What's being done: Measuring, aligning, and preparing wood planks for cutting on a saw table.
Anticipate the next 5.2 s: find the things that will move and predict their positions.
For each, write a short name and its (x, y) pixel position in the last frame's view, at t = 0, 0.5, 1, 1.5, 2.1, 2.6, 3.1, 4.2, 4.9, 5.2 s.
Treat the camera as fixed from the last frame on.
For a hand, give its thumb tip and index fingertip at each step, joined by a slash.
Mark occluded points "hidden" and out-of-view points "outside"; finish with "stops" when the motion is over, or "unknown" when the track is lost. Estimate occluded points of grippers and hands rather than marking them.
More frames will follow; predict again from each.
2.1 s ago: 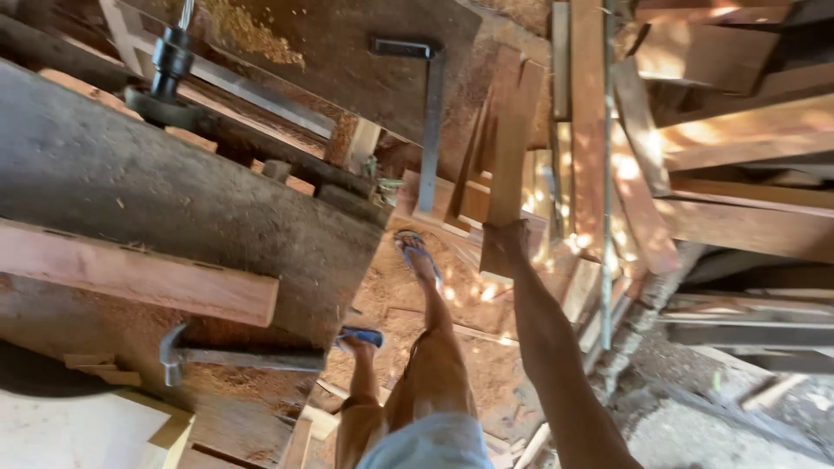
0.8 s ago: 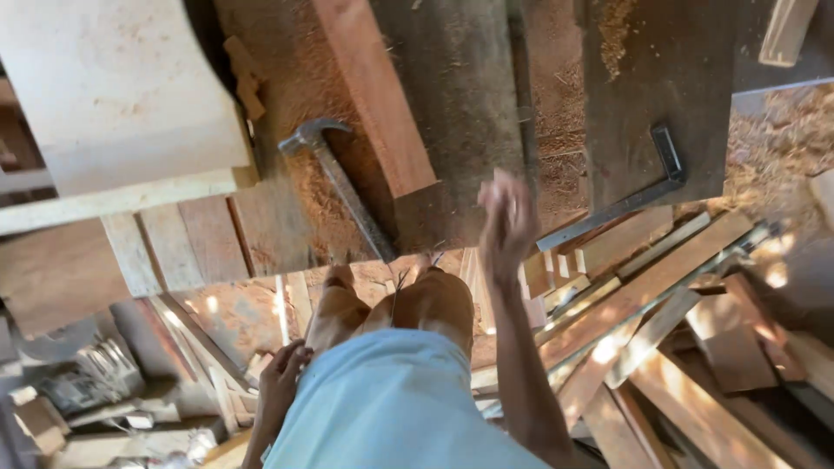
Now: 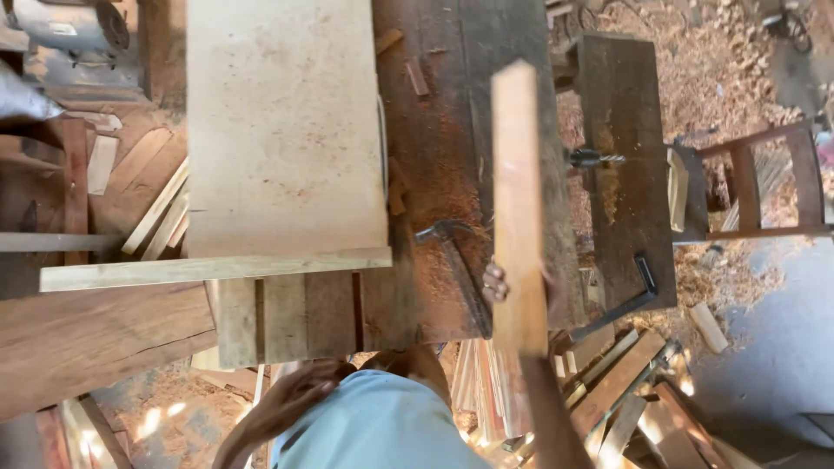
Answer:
reddish-brown wood plank: (519, 208) (548, 223) (357, 201) (189, 222) (237, 225) (250, 226) (241, 232) (236, 226) (236, 228) (234, 216)
left hand: (329, 385)/(338, 363) (481, 265)/(475, 224) (287, 276)/(274, 171) (208, 243)/(206, 190) (265, 228)/(249, 215) (201, 185)/(189, 210) (194, 193)/(185, 222) (264, 273)/(262, 198) (265, 274)/(267, 199) (269, 259)/(265, 188)
right hand: (491, 245)/(513, 232) (396, 315)/(406, 312) (367, 196)/(381, 180) (428, 279)/(417, 273) (334, 216)/(333, 203) (297, 232)/(318, 194) (298, 264)/(310, 194) (303, 247)/(308, 197) (308, 238)/(310, 192) (296, 251)/(309, 189)

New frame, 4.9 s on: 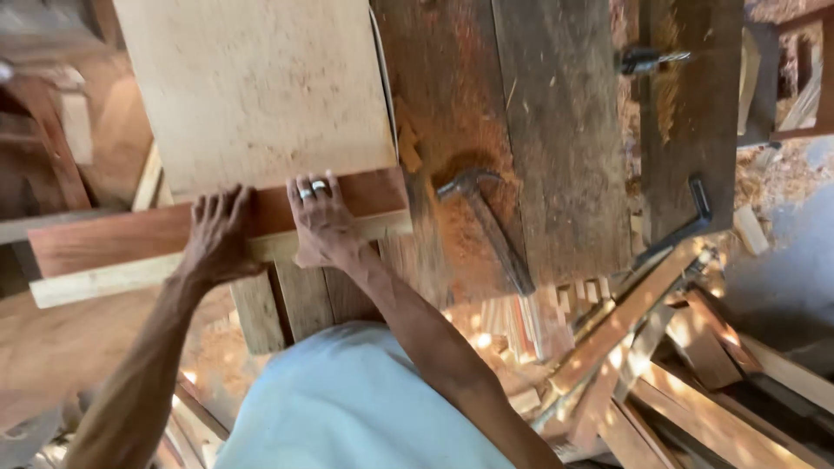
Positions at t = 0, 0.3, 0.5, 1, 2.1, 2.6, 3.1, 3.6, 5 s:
reddish-brown wood plank: (219, 220) (214, 211) (207, 215) (214, 219) (217, 218) (214, 215) (211, 212) (209, 210) (199, 196)
pale plywood saw sled with fence: (258, 102) (258, 102) (258, 102) (258, 102) (258, 102) (252, 109) (246, 104) (241, 100) (224, 95)
left hand: (268, 269)/(245, 186) (267, 254)/(239, 173) (160, 182)/(132, 181) (166, 189)/(150, 164) (272, 259)/(246, 182) (270, 257)/(246, 178) (270, 256)/(244, 175) (268, 254)/(242, 172) (265, 244)/(239, 163)
right hand: (305, 219)/(293, 166) (295, 238)/(292, 165) (305, 206)/(289, 171) (292, 253)/(289, 172) (308, 203)/(291, 169) (306, 207)/(289, 165) (298, 229)/(288, 161) (308, 191)/(287, 162) (294, 237)/(286, 149)

